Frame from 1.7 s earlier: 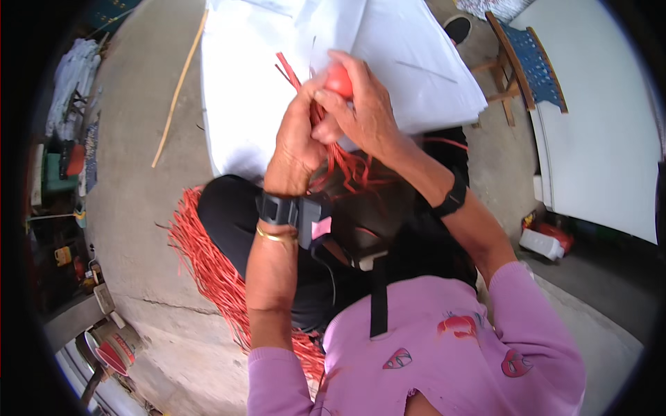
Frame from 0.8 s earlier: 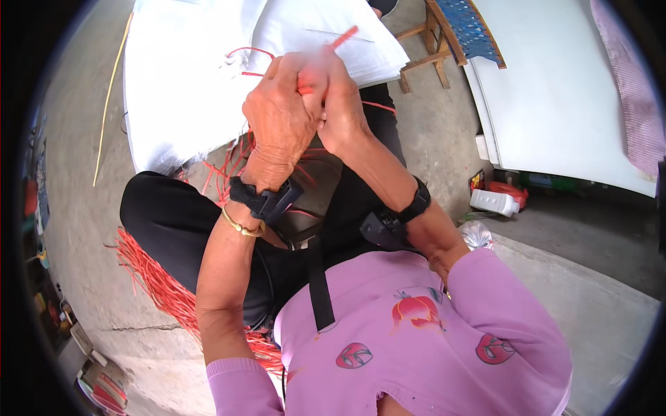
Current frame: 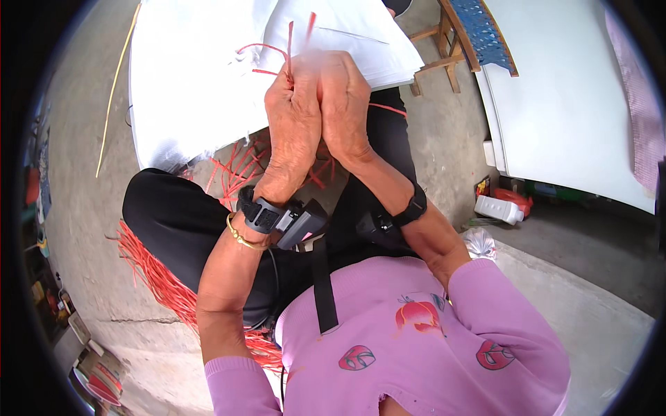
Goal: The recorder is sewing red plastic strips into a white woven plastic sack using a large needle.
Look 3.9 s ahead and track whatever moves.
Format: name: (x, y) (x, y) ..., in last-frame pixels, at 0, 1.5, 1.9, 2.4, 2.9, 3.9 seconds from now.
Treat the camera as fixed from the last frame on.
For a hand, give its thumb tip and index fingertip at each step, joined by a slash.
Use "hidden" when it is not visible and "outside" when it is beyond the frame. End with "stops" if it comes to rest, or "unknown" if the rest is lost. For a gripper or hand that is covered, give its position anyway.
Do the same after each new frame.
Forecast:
red tomato: hidden (322, 113) (335, 102) (422, 226) (428, 234) (421, 279)
handful of red plastic strips: (290, 78) (284, 82) (291, 84) (287, 89) (285, 89) (270, 91)
left hand: (309, 58)/(321, 73) (306, 76)/(301, 77) (326, 73)/(328, 82) (322, 89)/(325, 96) (320, 91)/(323, 94) (308, 94)/(315, 92)
right hand: (324, 64)/(317, 69) (339, 71)/(318, 92) (361, 74)/(340, 84) (421, 225)/(425, 215) (422, 242)/(431, 227) (418, 290)/(422, 272)

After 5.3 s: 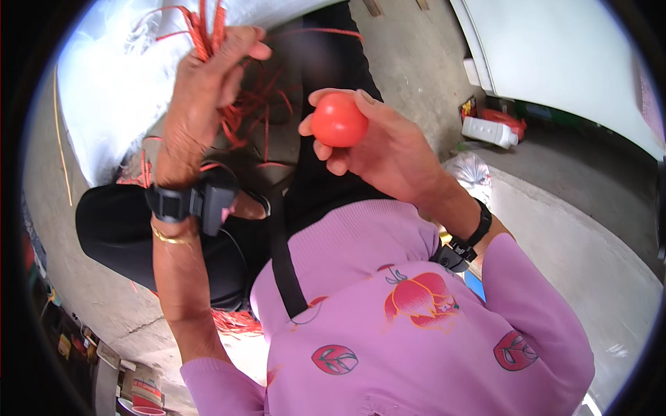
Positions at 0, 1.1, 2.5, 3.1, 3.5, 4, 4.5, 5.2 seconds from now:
red tomato: (339, 120) (196, 44) (175, 23) hidden hidden hidden (457, 111) (484, 198)
handful of red plastic strips: (208, 52) (163, 95) (135, 131) (248, 211) (422, 96) (250, 106) (278, 93) (300, 94)
left hand: (252, 30)/(266, 33) (192, 58)/(212, 34) (169, 82)/(212, 57) outside/(247, 374) (410, 380)/(395, 304) (295, 89)/(304, 105) (280, 50)/(300, 68) (304, 55)/(325, 68)
right hand: (374, 81)/(320, 101) (295, 56)/(218, 4) (219, 87)/outside unknown

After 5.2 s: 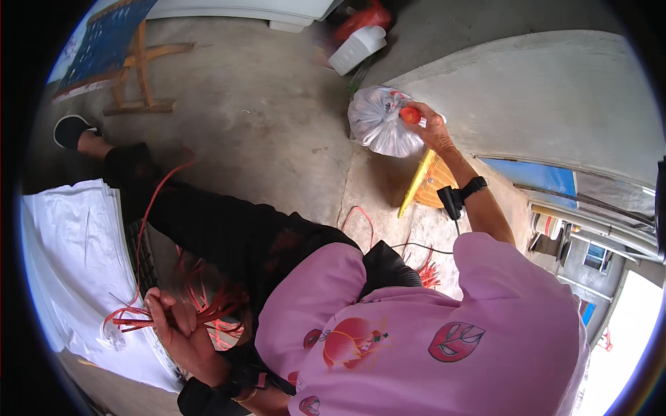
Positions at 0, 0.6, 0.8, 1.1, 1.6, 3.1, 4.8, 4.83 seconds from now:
handful of red plastic strips: (172, 320) (157, 306) (172, 356) (186, 384) (137, 339) (154, 378) (166, 370) (166, 370)
large metal needle: (83, 248) (83, 248) (83, 248) (95, 247) hidden (164, 384) (138, 353) (138, 352)
left hand: (149, 304)/(160, 292) (168, 295)/(172, 289) (168, 335)/(171, 325) (172, 367)/(174, 358) (113, 329)/(118, 321) (129, 390)/(123, 379) (153, 352)/(151, 341) (154, 352)/(151, 342)
right hand: (410, 124)/(412, 102) (296, 138)/(294, 137) (145, 252)/(147, 243) (97, 233)/(96, 231) (130, 217)/(143, 207) (171, 379)/(174, 370) (137, 333)/(134, 323) (138, 333)/(135, 323)

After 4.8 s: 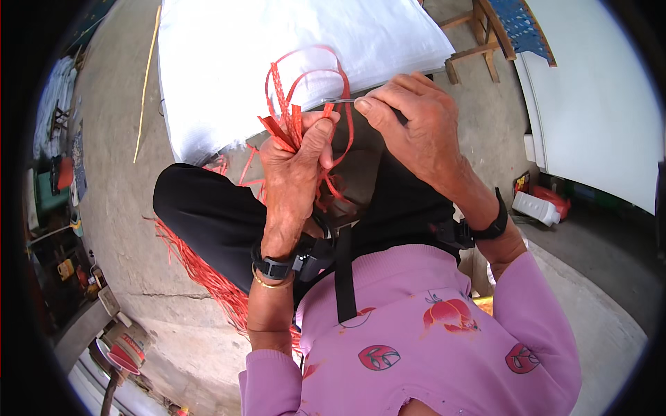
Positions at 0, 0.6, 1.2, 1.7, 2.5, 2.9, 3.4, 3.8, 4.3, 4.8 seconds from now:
handful of red plastic strips: (291, 137) (294, 139) (298, 143) (258, 135) (345, 58) (347, 45) (347, 39) (349, 28) (365, 16) (278, 20)
large metal needle: (352, 101) (349, 115) (380, 109) (619, 60) (410, 43) (409, 43) (410, 39) outside outside (319, 4)
single red plastic strip: (329, 111) (332, 114) (355, 146) (493, 116) (433, 111) (434, 111) (428, 108) (430, 96) (420, 87) (419, 87)
white woven sack: (281, 42) (281, 42) (281, 42) (281, 42) (281, 42) (281, 42) (295, 11) (305, 3) outside outside
left hand: (328, 120)/(339, 117) (333, 124)/(341, 121) (329, 122)/(342, 126) (286, 111)/(289, 105) (353, 64)/(345, 60) (362, 63)/(347, 67) (360, 50)/(350, 47) (355, 33)/(352, 32) (371, 17)/(365, 15) outside/(310, 17)
right hand: (370, 102)/(379, 99) (366, 115)/(378, 114) (377, 120)/(364, 132) (621, 73)/(615, 70) (430, 45)/(439, 51) (428, 45)/(440, 49) (424, 41)/(433, 44) (393, 16)/outside (420, 16)/(420, 7) (340, 13)/(342, 6)

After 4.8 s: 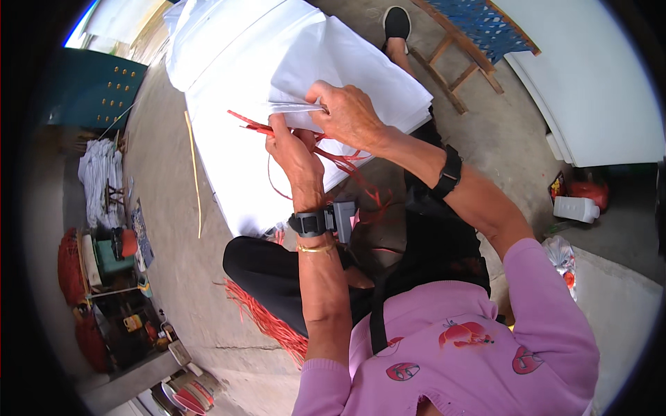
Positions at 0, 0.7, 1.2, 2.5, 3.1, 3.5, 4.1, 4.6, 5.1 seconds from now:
handful of red plastic strips: (276, 132) (280, 143) (328, 139) (315, 171) (310, 173) (276, 190) (259, 201) (263, 197) (276, 172)
large metal needle: (302, 106) (321, 111) (299, 114) (287, 134) (283, 141) (287, 161) (279, 165) (263, 157) (257, 154)
single red plastic strip: (409, 146) (404, 150) (394, 161) (374, 171) (347, 170) (377, 156) (347, 172) (332, 168) (336, 175)
white woven sack: (281, 83) (268, 102) (271, 116) (258, 129) (242, 145) (249, 147) (247, 150) (247, 144) (238, 147)
left hand: (282, 111)/(299, 121) (297, 130)/(304, 135) (326, 129)/(322, 107) (307, 163)/(291, 147) (298, 160)/(283, 151) (273, 184)/(267, 180) (260, 198)/(253, 191) (265, 193)/(256, 187) (281, 157)/(267, 155)
right hand: (321, 108)/(320, 100) (343, 107)/(362, 102) (317, 96)/(346, 124) (301, 124)/(327, 138) (289, 138)/(323, 148) (296, 151)/(332, 139) (283, 154)/(319, 136) (271, 149)/(307, 141) (265, 145)/(293, 144)

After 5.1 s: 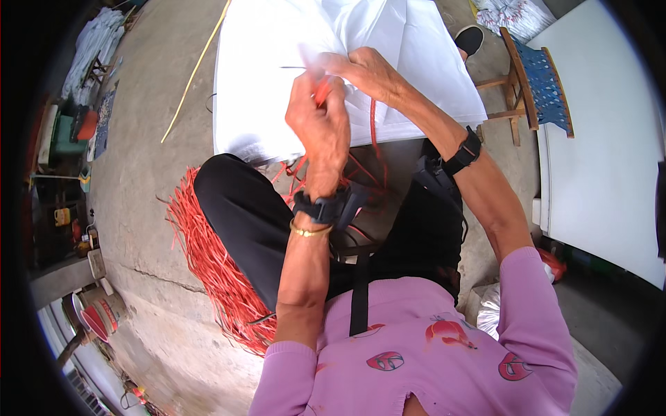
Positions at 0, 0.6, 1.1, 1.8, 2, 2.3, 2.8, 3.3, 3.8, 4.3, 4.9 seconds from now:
handful of red plastic strips: (321, 96) (281, 103) (292, 97) (292, 99) (332, 97) (340, 75) (323, 82) (312, 87) (308, 102) (326, 56) (311, 64)
large metal needle: (305, 68) (324, 80) (321, 67) (352, 48) hidden hidden hidden hidden (341, 81) (348, 71) (356, 58)
single red plastic strip: (375, 133) (401, 142) (397, 133) (422, 118) (422, 114) (420, 114) (420, 111) (421, 112) (424, 122) (415, 126) (410, 120)
white woven sack: (302, 47) (303, 54) (301, 49) (307, 43) (309, 38) (306, 36) (314, 31) (313, 35) (310, 46) (333, 7) (349, 3)
left hand: (336, 84)/(322, 74) (296, 104)/(292, 94) (327, 82)/(316, 73) (310, 91)/(310, 87) (351, 89)/(346, 81) (355, 74)/(333, 61) (341, 69)/(346, 72) (334, 78)/(338, 75) (331, 96)/(322, 80) (344, 66)/(339, 50) (329, 73)/(328, 64)
right hand: (325, 63)/(344, 80) (340, 76)/(379, 78) (335, 69)/(338, 67) (369, 41)/(402, 46) (359, 41)/(395, 51) (353, 41)/(394, 53) (354, 45)/(388, 56) (358, 50)/(399, 58) (363, 68)/(396, 63) (348, 54)/(358, 51) (379, 42)/(369, 67)

